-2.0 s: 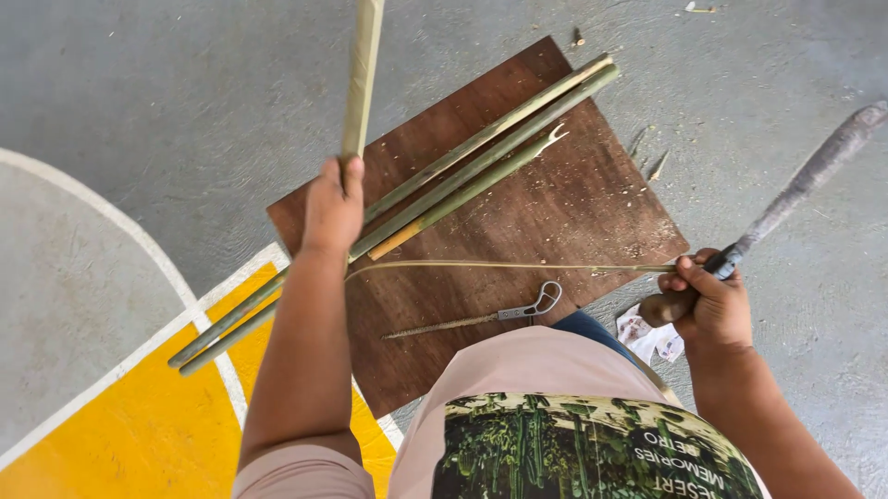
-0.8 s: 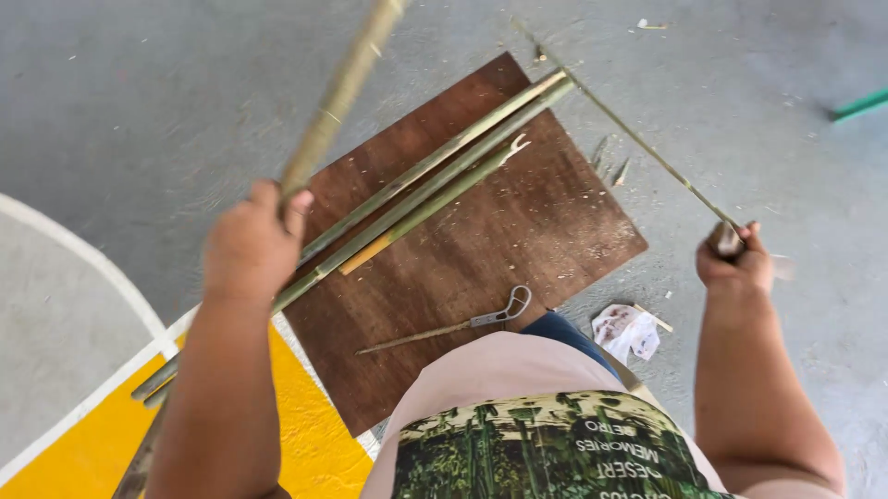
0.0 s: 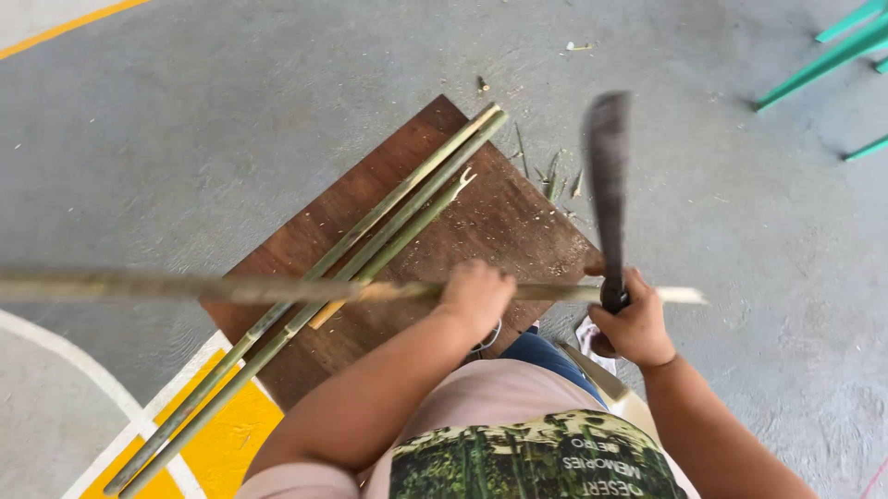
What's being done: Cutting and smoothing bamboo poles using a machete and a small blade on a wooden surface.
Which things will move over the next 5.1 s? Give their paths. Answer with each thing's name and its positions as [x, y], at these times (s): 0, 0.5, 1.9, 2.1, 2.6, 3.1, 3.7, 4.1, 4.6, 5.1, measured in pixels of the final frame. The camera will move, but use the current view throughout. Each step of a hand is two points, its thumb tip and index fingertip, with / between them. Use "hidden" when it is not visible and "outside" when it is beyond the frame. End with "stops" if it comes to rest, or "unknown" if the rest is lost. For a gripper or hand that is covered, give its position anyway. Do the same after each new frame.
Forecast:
machete: [609, 215] [614, 233] [581, 226] [555, 221] [489, 242] [689, 184] [692, 147] [691, 138] [640, 178] [579, 182]
partly split bamboo pole: [354, 290] [457, 207] [447, 284] [455, 293] [449, 283] [618, 200] [628, 157] [627, 149] [581, 173] [543, 200]
long green bamboo pole: [326, 294] [326, 294] [326, 294] [326, 294] [326, 294] [326, 294] [341, 283] [329, 290] [349, 299] [395, 273]
short bamboo piece with forked tip: [393, 248] [393, 248] [393, 248] [393, 248] [393, 248] [393, 248] [393, 248] [404, 257] [412, 274] [412, 274]
left hand: [493, 292]/[494, 284] [530, 275]/[530, 262] [271, 266]/[295, 271] [272, 307]/[296, 308] [282, 323]/[315, 315] [366, 267]/[366, 259] [382, 303]/[351, 287] [376, 280]/[351, 265] [370, 292]/[356, 275] [377, 317]/[361, 299]
right hand: [599, 304]/[605, 278] [609, 311]/[613, 293] [610, 295]/[609, 278] [593, 280]/[591, 261] [546, 275]/[544, 254] [669, 255]/[691, 247] [671, 210]/[695, 208] [668, 204]/[687, 202] [626, 226]/[643, 223] [583, 228]/[595, 217]

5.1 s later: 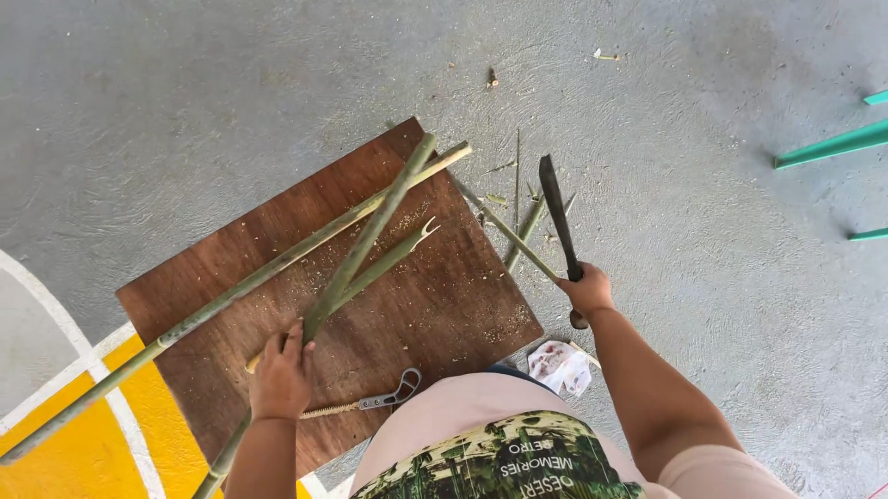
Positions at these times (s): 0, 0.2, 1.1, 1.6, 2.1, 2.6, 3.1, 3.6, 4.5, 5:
machete: [563, 233] [554, 222] [476, 232] [448, 266] [479, 275] [487, 321] [470, 325] [463, 299] [486, 323] [494, 321]
partly split bamboo pole: [520, 244] [514, 240] [588, 249] stops
long green bamboo pole: [314, 322] [333, 336] [323, 400] [240, 489] outside outside outside outside outside [299, 325]
left hand: [309, 343]/[298, 320] [331, 355]/[320, 333] [301, 420]/[295, 394] outside outside outside outside outside outside unknown
right hand: [555, 282]/[572, 272] [540, 284]/[551, 269] [437, 292]/[444, 282] [427, 317]/[416, 312] [512, 337]/[520, 323] [503, 355]/[517, 346] [506, 355]/[512, 348] [504, 351]/[509, 344] [510, 349]/[512, 340] [531, 380]/[537, 372]

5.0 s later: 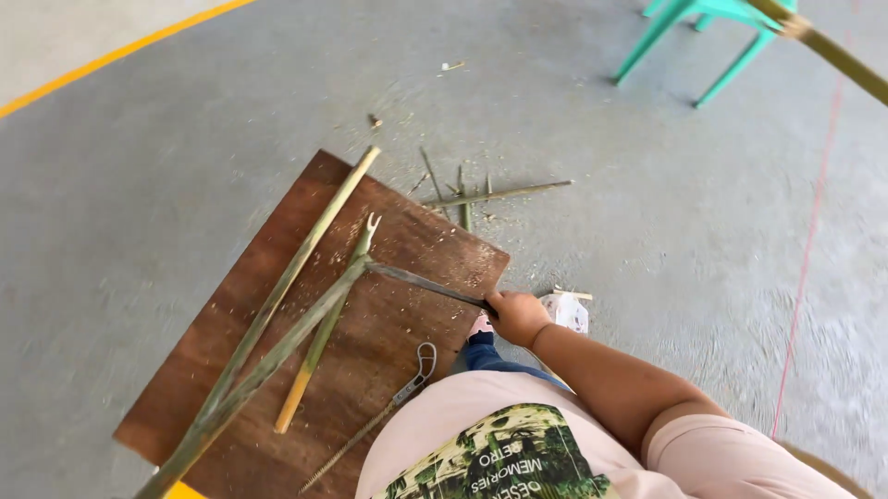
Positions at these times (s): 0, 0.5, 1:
machete: [437, 288] [460, 304] [394, 346]
long green bamboo pole: [274, 385] [279, 340] [291, 351]
right hand: [493, 314]/[494, 305] [498, 326]/[511, 317] [442, 339]/[432, 319]

